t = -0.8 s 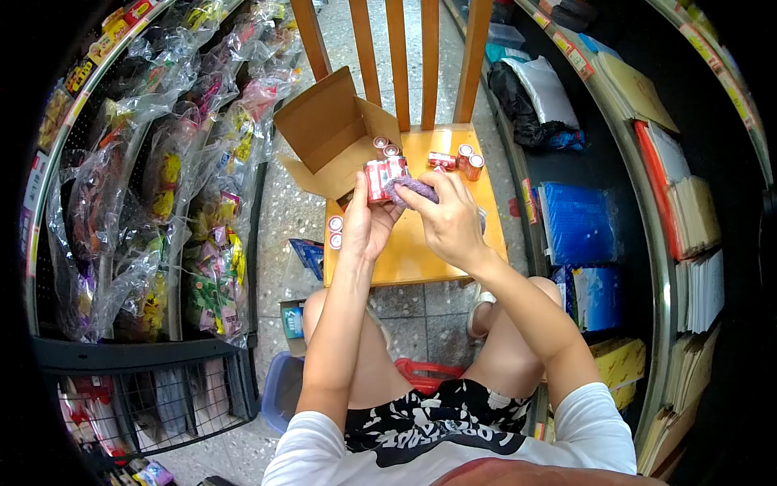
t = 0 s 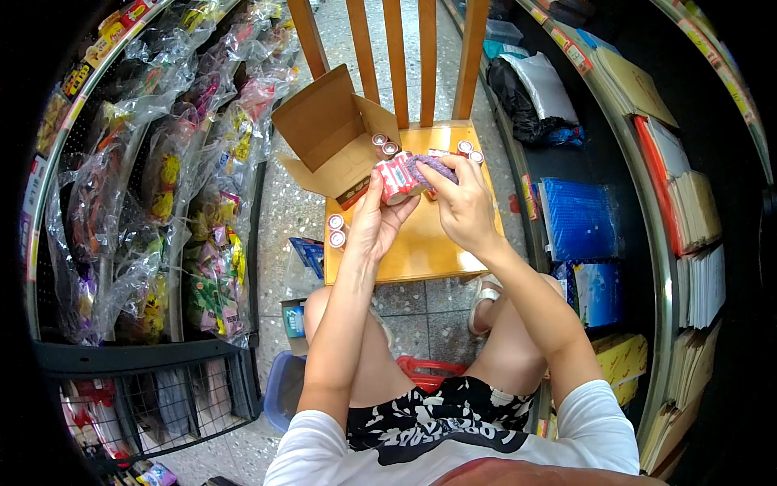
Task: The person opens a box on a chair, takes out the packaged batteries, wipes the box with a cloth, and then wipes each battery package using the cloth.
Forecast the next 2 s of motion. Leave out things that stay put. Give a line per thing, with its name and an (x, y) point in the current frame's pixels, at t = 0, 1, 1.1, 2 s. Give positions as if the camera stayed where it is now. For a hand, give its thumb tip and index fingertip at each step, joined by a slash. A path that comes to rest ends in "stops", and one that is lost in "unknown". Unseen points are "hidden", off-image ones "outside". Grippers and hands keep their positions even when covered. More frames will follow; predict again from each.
purple cloth: (433, 171) (410, 188) (418, 177) (427, 172)
right hand: (442, 189)/(422, 164) (421, 207)/(399, 185) (428, 197)/(409, 171) (433, 193)/(415, 168)

